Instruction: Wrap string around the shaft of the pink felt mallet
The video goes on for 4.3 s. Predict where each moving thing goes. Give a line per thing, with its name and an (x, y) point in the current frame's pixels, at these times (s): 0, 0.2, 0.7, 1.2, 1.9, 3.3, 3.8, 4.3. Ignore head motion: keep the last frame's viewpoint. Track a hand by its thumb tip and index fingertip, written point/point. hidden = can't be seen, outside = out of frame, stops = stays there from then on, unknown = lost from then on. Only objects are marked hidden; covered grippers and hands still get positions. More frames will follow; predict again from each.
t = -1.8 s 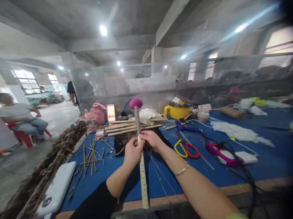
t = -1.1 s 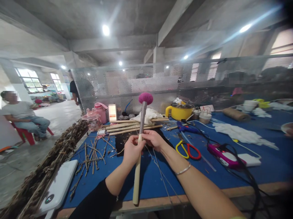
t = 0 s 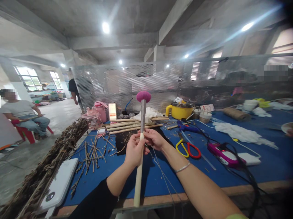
right hand: (143, 133)/(141, 134) (141, 135)/(141, 136) (143, 133)/(141, 134) (140, 135)/(140, 136) (140, 135)/(141, 137) (140, 136)/(140, 138) (139, 137)/(140, 140) (141, 134)/(141, 137)

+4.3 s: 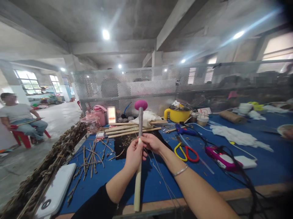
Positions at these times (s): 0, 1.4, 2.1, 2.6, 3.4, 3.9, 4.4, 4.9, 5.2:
left hand: (143, 141)/(143, 141) (144, 141)/(144, 146) (143, 143)/(141, 143) (145, 148)/(140, 151) (144, 147)/(139, 143) (143, 144)/(140, 142) (141, 139)/(142, 141) (143, 147)/(141, 141) (144, 141)/(141, 139)

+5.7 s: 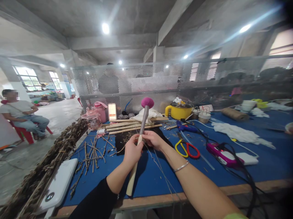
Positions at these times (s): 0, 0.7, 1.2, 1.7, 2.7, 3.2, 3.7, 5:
pink felt mallet with bamboo shaft: (139, 142) (140, 142) (139, 143) (139, 142) (131, 134) (125, 130) (138, 139) (139, 166)
thin grey string: (158, 165) (159, 165) (159, 165) (158, 164) (156, 163) (157, 166) (158, 170) (150, 158)
left hand: (143, 142)/(142, 137) (144, 143)/(141, 138) (144, 141)/(143, 140) (143, 142)/(142, 136) (136, 132)/(134, 132) (129, 127)/(128, 129) (142, 138)/(142, 141) (141, 167)/(144, 166)
right hand: (141, 135)/(140, 137) (141, 135)/(140, 137) (140, 136)/(142, 139) (141, 135)/(141, 137) (173, 187)/(174, 196) unknown

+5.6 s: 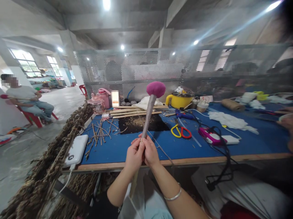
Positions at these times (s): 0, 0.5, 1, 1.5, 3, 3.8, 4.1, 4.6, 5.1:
pink felt mallet with bamboo shaft: (142, 141) (139, 140) (139, 141) (142, 143) (143, 141) (141, 138) (141, 130) (144, 127) (142, 128)
thin grey string: (158, 145) (158, 146) (157, 144) (149, 137) (150, 138) (153, 142) (158, 142) (161, 143) (160, 143)
left hand: (145, 142)/(147, 140) (141, 140)/(144, 142) (142, 138)/(144, 138) (146, 141)/(145, 137) (148, 142)/(144, 143) (146, 136)/(141, 137) (144, 126)/(140, 131) (147, 125)/(145, 130) (146, 124)/(145, 129)
right hand: (142, 138)/(141, 137) (140, 138)/(137, 134) (141, 140)/(138, 138) (149, 137)/(148, 137) (143, 135)/(144, 136) (140, 129)/(143, 132) (138, 123)/(143, 126) (142, 122)/(145, 125) (144, 124)/(143, 126)

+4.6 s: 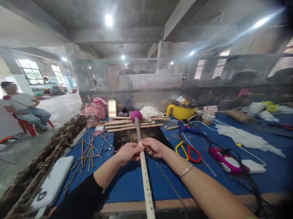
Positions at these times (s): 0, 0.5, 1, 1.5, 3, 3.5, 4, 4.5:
thin grey string: (163, 174) (163, 174) (159, 167) (162, 171) stops
left hand: (146, 148)/(143, 153) (145, 147)/(143, 152) (141, 143)/(141, 151) (137, 143)/(141, 141) (146, 147)/(144, 142) (147, 147)/(146, 142) (147, 148)/(145, 142) (147, 149)/(144, 144)

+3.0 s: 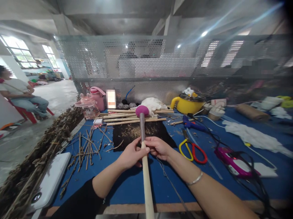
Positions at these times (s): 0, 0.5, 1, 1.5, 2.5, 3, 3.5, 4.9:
pink felt mallet with bamboo shaft: (144, 150) (144, 149) (144, 148) (143, 149) (142, 148) (143, 150) (135, 148) (139, 145)
left hand: (149, 148)/(146, 140) (150, 148)/(149, 141) (150, 149)/(147, 140) (150, 151)/(146, 142) (149, 151)/(147, 146) (147, 150)/(149, 144) (138, 140)/(139, 143) (140, 138)/(139, 143)

